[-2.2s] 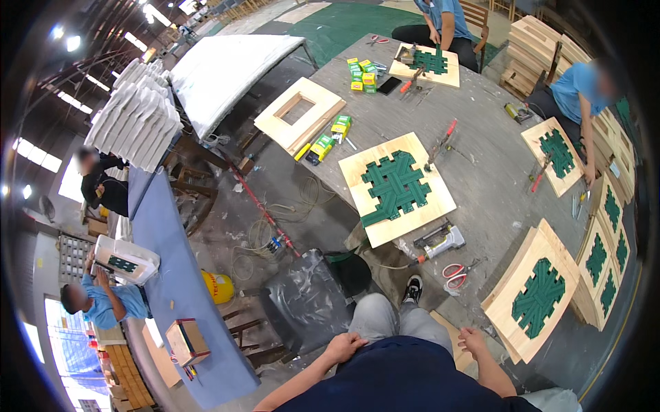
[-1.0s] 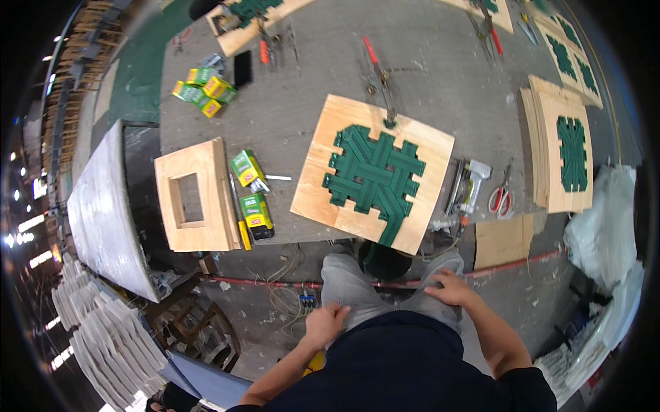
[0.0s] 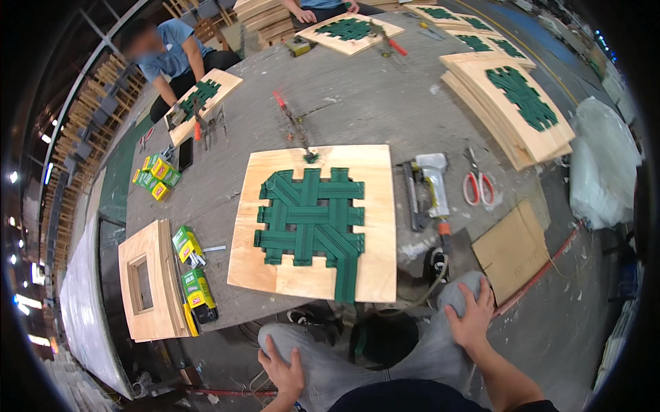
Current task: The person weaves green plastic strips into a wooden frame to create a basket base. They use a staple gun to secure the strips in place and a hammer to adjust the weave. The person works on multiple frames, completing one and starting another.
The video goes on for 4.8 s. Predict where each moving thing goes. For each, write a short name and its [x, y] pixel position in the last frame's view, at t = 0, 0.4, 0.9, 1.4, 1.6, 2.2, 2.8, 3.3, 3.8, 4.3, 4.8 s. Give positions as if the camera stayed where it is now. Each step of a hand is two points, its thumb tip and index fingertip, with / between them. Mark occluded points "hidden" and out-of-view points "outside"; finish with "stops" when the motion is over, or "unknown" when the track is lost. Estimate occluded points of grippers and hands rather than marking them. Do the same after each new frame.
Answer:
red and white scissors: [476, 181] [476, 181] [470, 176] [471, 232] [417, 255] [383, 243] [378, 255] [477, 177] [479, 187] stops
long green webbing strap: [345, 282] [345, 282] [348, 288] [324, 297] [322, 280] [323, 288] [321, 282] [284, 326] [277, 312] [277, 285] [275, 278]
red-handled toggle clamp: [293, 124] [293, 124] [293, 124] [293, 124] [293, 124] [293, 124] [293, 124] [293, 124] [293, 124] [293, 124] [317, 120]
left hand: [297, 352]/[264, 338] [305, 339]/[278, 324] [351, 280]/[334, 280] [333, 252]/[339, 264] [323, 228]/[330, 240] [331, 233]/[337, 249] [323, 232]/[333, 244] [275, 310]/[276, 302] [255, 284]/[266, 270] [269, 246]/[262, 224] [275, 252]/[268, 222]
right hand: [449, 311]/[463, 286] [468, 261]/[474, 248] [466, 189]/[475, 176] [459, 237]/[461, 203] [418, 271]/[421, 238] [394, 242]/[378, 232] [389, 259]/[375, 248] [477, 178]/[483, 164] [441, 178]/[450, 168] [319, 105]/[324, 104] [271, 91]/[277, 91]

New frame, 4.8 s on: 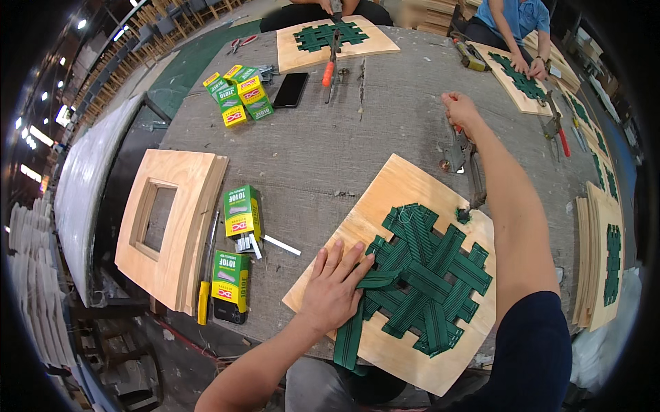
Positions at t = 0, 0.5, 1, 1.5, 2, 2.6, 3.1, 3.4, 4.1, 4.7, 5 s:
wooden frame with green woven webbing: [418, 276] [418, 276] [417, 267] [440, 273] [446, 353] [391, 308] [417, 303] [410, 306] [410, 303] [409, 293] [413, 295]
long green webbing strap: [351, 330] [350, 330] [366, 351] [300, 390] [315, 365] [393, 402] [404, 389] [383, 386] [354, 382] [372, 368] [357, 389]
red-handled toggle clamp: [466, 160] [479, 139] stops
left hand: [357, 290]/[372, 256] [360, 279]/[371, 253] [364, 313]/[372, 296] [284, 372]/[289, 360] [321, 373]/[349, 361] [398, 389]/[403, 377] [425, 391]/[431, 377] [391, 392]/[396, 382] [390, 350]/[417, 322] [400, 357]/[416, 328] [394, 359]/[418, 327]
right hand: [438, 91]/[440, 95] [511, 113]/[505, 105] [432, 375]/[426, 366] [486, 354]/[477, 340] [546, 389]/[536, 366] [494, 357]/[480, 335] [474, 359]/[463, 359] [436, 373]/[431, 371] outside outside/[349, 405] [350, 410]/[354, 400]

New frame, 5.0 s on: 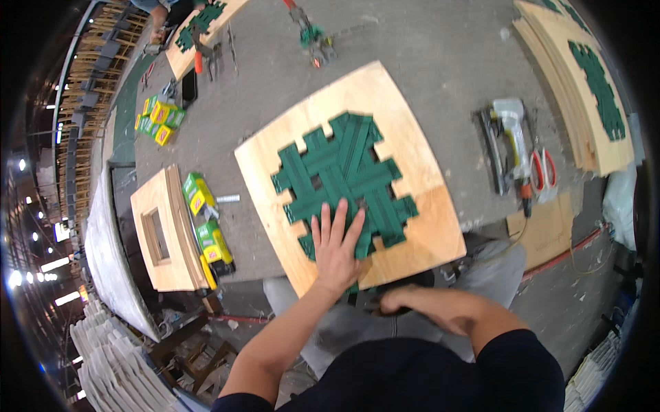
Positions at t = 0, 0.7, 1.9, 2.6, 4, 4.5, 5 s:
wooden frame with green woven webbing: [344, 183] outside [337, 201] [343, 189] stops
long green webbing strap: [356, 293] [291, 308] [301, 281] [332, 239] [329, 243] [327, 277] [261, 312]
left hand: [361, 252]/[362, 212] outside [300, 280]/[278, 267] [308, 183]/[297, 159] [290, 186]/[281, 164] [293, 271]/[336, 230] [146, 373]/[193, 350]
right hand: [371, 317]/[378, 305] [400, 278]/[402, 261] [441, 249]/[439, 262] [320, 28]/[317, 4] [450, 212]/[441, 195] [349, 286]/[337, 264] [359, 305]/[353, 276]

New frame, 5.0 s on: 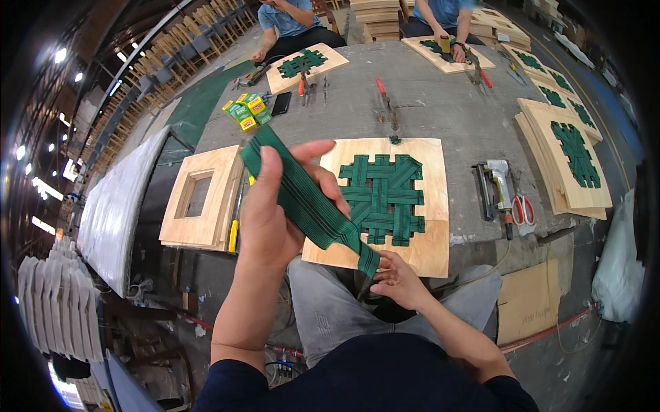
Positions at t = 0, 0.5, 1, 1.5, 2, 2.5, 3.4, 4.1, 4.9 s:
long green webbing strap: [320, 216] [346, 253] [347, 259] [379, 248] [406, 234] [414, 229] [428, 235] [427, 234] [421, 236]
left hand: [258, 149]/[324, 147] [360, 317]/[370, 282] [311, 212]/[323, 203] [344, 196]/[351, 193] [373, 191]/[371, 190] [387, 205]/[380, 202] [367, 187]/[372, 187] [371, 186]/[369, 190] [362, 167]/[355, 169]
right hand: [370, 285]/[371, 261] [396, 256]/[379, 255] [399, 313]/[393, 298] [425, 300]/[423, 295] [455, 273]/[456, 269] [401, 240]/[405, 222] [394, 196]/[393, 208] [383, 183]/[382, 201] [437, 259]/[451, 259]

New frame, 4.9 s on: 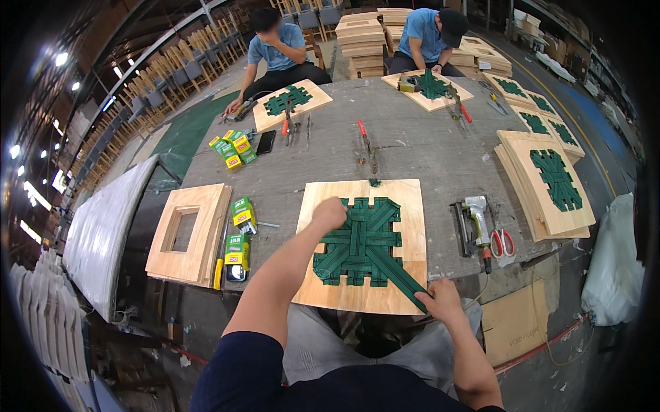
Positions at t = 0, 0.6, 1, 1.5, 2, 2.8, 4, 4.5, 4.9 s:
pneumatic staple gun: [473, 225] [473, 225] [473, 225] [473, 225] [473, 225] [473, 225] [475, 228] [465, 195] [349, 207]
long green webbing strap: [398, 275] [390, 273] [405, 282] [401, 276] [403, 276] [411, 283] [403, 285] [411, 282] [416, 278]
left hand: [340, 209]/[333, 211] [326, 216]/[319, 187] [328, 199]/[327, 205] [328, 207]/[331, 213] [330, 213]/[333, 216] [322, 214]/[320, 204] [330, 220]/[328, 207] stops
right hand: [414, 296]/[428, 295] [416, 303]/[422, 306] [428, 313]/[434, 316] [378, 230]/[377, 225] [342, 213]/[340, 208] [333, 202]/[335, 202] [473, 225]/[486, 222] [457, 184]/[463, 182] [333, 197]/[340, 193]

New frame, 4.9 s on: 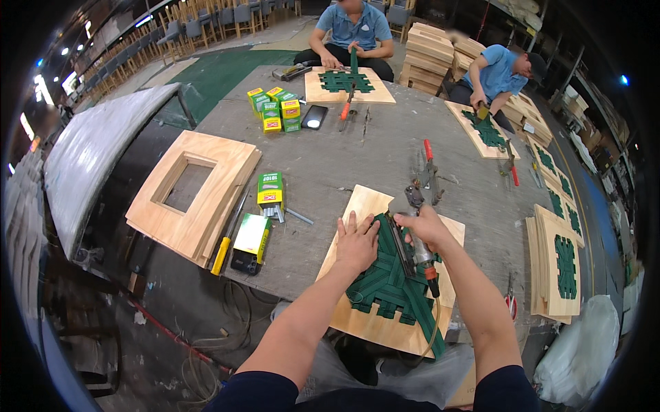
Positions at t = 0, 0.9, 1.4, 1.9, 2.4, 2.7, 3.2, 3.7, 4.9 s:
wooden frame with green woven webbing: [392, 270] [392, 270] [392, 270] [392, 270] [392, 270] [392, 270] [406, 269] [383, 259] [387, 259]
pneumatic staple gun: [415, 237] [398, 233] [396, 236] [399, 233] [412, 233] [476, 266] [499, 295] [493, 293] [493, 293]
long green webbing strap: [423, 314] [424, 313] [423, 312] [423, 312] [422, 312] [419, 313] [419, 313] [397, 313] [391, 335]
left hand: [376, 237]/[376, 221] [373, 238]/[374, 227] [373, 241]/[371, 234] [373, 239]/[373, 231] [372, 239]/[372, 231] [369, 237]/[369, 229] [358, 276]/[358, 262] [343, 276]/[338, 263] [405, 367]/[389, 380]
right hand: [396, 217]/[400, 214] [381, 220]/[385, 217] [378, 224]/[383, 221] [381, 221]/[388, 216] [390, 220]/[397, 216] [474, 244]/[475, 246] [490, 292]/[494, 289] [406, 339]/[412, 339] [397, 312]/[385, 319]

